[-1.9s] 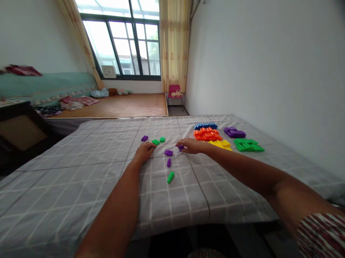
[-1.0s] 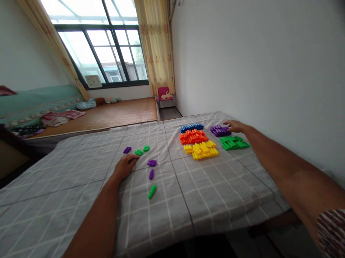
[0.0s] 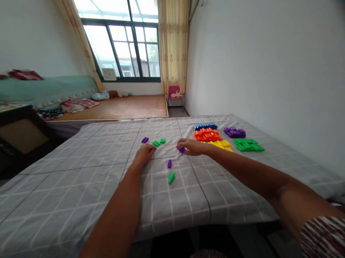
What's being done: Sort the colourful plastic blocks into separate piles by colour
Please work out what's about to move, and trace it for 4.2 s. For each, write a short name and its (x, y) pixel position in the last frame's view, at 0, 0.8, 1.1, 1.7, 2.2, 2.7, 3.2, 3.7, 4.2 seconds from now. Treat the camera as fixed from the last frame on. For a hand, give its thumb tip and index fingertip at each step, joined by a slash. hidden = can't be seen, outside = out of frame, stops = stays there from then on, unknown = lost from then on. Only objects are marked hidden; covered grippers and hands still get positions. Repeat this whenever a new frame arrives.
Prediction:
purple plastic block: (182, 150) (239, 129) hidden hidden hidden hidden hidden hidden hidden
purple plastic block: (145, 140) (145, 140) (145, 140) (145, 140) (158, 137) (179, 142) (192, 148) (189, 150) hidden
purple plastic block: (169, 164) (169, 164) (169, 164) (169, 164) (169, 164) (168, 158) (167, 153) (165, 151) (166, 151)
left hand: (154, 150)/(157, 149) (154, 149)/(156, 149) (148, 147)/(152, 144) (141, 148)/(144, 142) (149, 146)/(153, 142) (168, 164)/(172, 159) (168, 156)/(169, 152) (167, 154)/(167, 150) (167, 153)/(167, 150)
right hand: (185, 151)/(178, 150) (236, 133)/(236, 128) (217, 131)/(212, 129) (156, 143)/(151, 141) (157, 140)/(158, 137) (179, 147)/(176, 143) (196, 150)/(192, 149) (193, 153)/(189, 153) unknown

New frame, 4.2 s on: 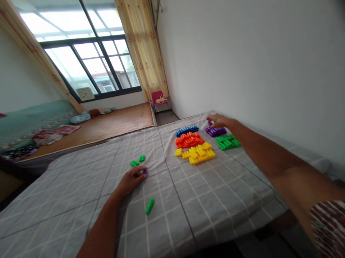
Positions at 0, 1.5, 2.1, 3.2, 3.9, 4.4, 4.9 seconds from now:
purple plastic block: hidden (201, 134) (201, 134) (202, 133) (211, 124) hidden hidden
purple plastic block: (144, 172) (153, 168) (213, 122) hidden hidden hidden hidden
left hand: (146, 175)/(147, 169) (157, 175)/(154, 160) (139, 168)/(140, 166) (139, 169)/(141, 168) stops

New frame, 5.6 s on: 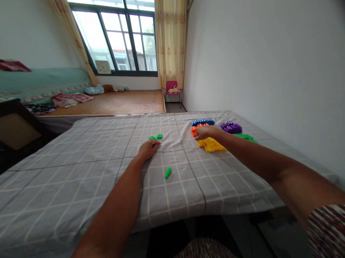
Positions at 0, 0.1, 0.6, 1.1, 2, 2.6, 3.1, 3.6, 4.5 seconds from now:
green plastic block: (168, 173) (168, 173) (168, 173) (167, 173) (167, 145) stops
green plastic block: (153, 138) (153, 138) (153, 138) (153, 138) (150, 143) (153, 129) (234, 132) (240, 134) hidden
green plastic block: (160, 136) (160, 136) (160, 136) (160, 136) (163, 138) (256, 136) (258, 140) (255, 140) hidden
left hand: (157, 145)/(160, 144) (157, 145)/(160, 144) (157, 145)/(161, 144) (145, 142)/(150, 136) (149, 144)/(153, 140) (155, 132)/(156, 127) (235, 134)/(238, 129) (242, 136)/(242, 132) (162, 148)/(168, 146)
right hand: (196, 139)/(199, 139) (196, 138)/(201, 137) (199, 142)/(197, 142) (169, 176)/(163, 172) (165, 142)/(159, 138) (256, 138)/(252, 134) (259, 143)/(255, 139) (256, 141)/(255, 139) (260, 135)/(251, 133)

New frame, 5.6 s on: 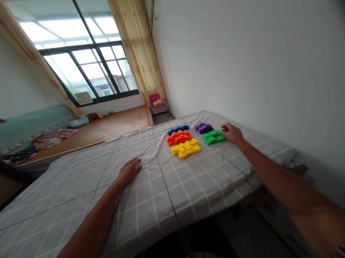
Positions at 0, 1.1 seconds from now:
left hand: (141, 165)/(141, 160) (149, 160)/(149, 155)
right hand: (218, 132)/(220, 131) (224, 126)/(224, 127)

